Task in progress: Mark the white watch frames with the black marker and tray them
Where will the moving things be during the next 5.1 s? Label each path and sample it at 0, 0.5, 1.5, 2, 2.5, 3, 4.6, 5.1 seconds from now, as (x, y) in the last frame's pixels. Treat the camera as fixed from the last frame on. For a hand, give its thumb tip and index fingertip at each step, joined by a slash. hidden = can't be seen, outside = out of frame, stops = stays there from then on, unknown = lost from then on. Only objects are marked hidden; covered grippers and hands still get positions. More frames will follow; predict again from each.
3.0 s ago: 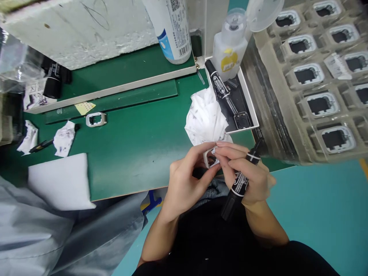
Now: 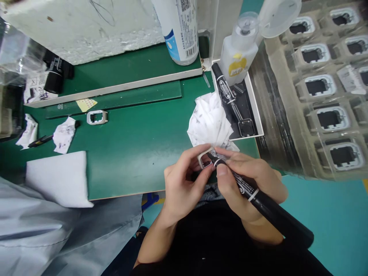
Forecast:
black marker: (259, 200) (259, 200) (259, 201) (264, 193) (277, 214) (277, 235) hidden (265, 193)
left hand: (212, 164)/(210, 147) (214, 166)/(210, 147) (217, 168)/(211, 146) (225, 174)/(213, 148) (223, 181)/(208, 152) (218, 182)/(203, 155) (222, 174)/(211, 147) (220, 171)/(208, 145)
right hand: (218, 164)/(217, 171) (218, 167)/(219, 174) (217, 162)/(219, 174) (220, 162)/(225, 171) (223, 177)/(226, 186) (220, 194)/(231, 206) unknown

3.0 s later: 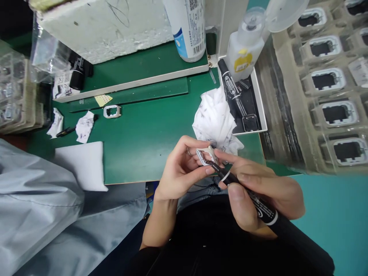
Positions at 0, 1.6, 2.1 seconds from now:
black marker: (270, 217) hidden (263, 183)
left hand: (219, 171)/(206, 147) (224, 165)/(214, 140) (222, 163)/(212, 139)

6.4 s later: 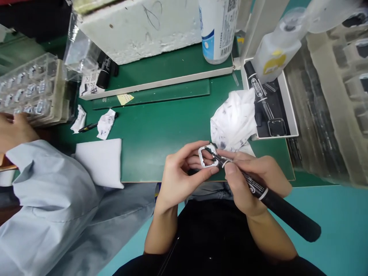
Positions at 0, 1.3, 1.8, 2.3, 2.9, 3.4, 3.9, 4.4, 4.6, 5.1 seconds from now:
black marker: (265, 195) (257, 193) (251, 197) (251, 197) (251, 197) (251, 195) (265, 200) (269, 206) (269, 206) (263, 202)
left hand: (221, 170)/(212, 145) (215, 164)/(214, 147) (215, 163)/(213, 148) (215, 163)/(212, 149) (214, 163)/(211, 150) (215, 164)/(212, 149) (222, 176)/(211, 148) (218, 173)/(215, 144) (216, 172)/(213, 141) (221, 173)/(209, 141)
right hand: (222, 163)/(230, 175) (217, 162)/(220, 164) (215, 160)/(216, 167) unknown

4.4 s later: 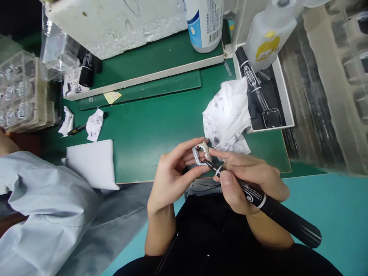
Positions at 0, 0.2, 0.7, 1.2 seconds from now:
black marker: (263, 202) (263, 203) (257, 198) (252, 196)
right hand: (217, 169)/(219, 180) (218, 171)/(219, 182) (214, 166)/(215, 172) (210, 164)/(212, 172)

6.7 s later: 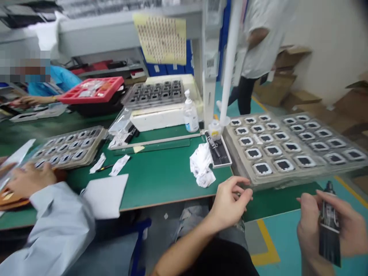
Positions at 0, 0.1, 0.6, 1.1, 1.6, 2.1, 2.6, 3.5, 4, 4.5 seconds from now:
black marker: (329, 224) (342, 208) (332, 167) (361, 167) outside outside outside (334, 175) (348, 174) (352, 175)
clear plastic tray of watch frames: (268, 143) (268, 143) (272, 147) (273, 144) (275, 141) (280, 138) (281, 155) (266, 145) (268, 141) (270, 142)
left hand: (256, 189)/(251, 184) (262, 187)/(250, 179) (263, 176)/(245, 166) (266, 168)/(246, 165) (263, 171)/(243, 159) (273, 170)/(257, 150) (284, 182)/(267, 167) (252, 163)/(239, 153) (269, 152)/(254, 152) (270, 155)/(253, 151)
right hand: (303, 191)/(311, 190) (312, 180)/(329, 174) (317, 160)/(326, 149) (328, 157)/(354, 147) (336, 155)/(365, 150) (352, 149)/outside (350, 178)/outside (318, 163)/(328, 157) (322, 159)/(331, 154) (324, 158)/(335, 155)

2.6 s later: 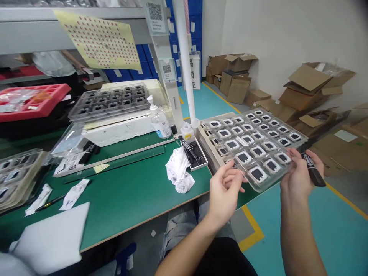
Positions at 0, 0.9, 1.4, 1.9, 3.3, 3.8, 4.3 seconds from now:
black marker: (312, 169) (281, 154) (290, 151) (292, 151) (288, 149) (291, 148) (294, 147)
clear plastic tray of watch frames: (244, 146) (232, 139) (233, 135) (235, 135) (236, 133) (233, 133) (238, 130)
left hand: (246, 169)/(234, 158) (223, 158)/(212, 150) (233, 145)/(223, 147) (235, 148)/(222, 146) unknown
right hand: (291, 154)/(307, 151) (270, 147)/(276, 140) (273, 143)/(278, 138) stops

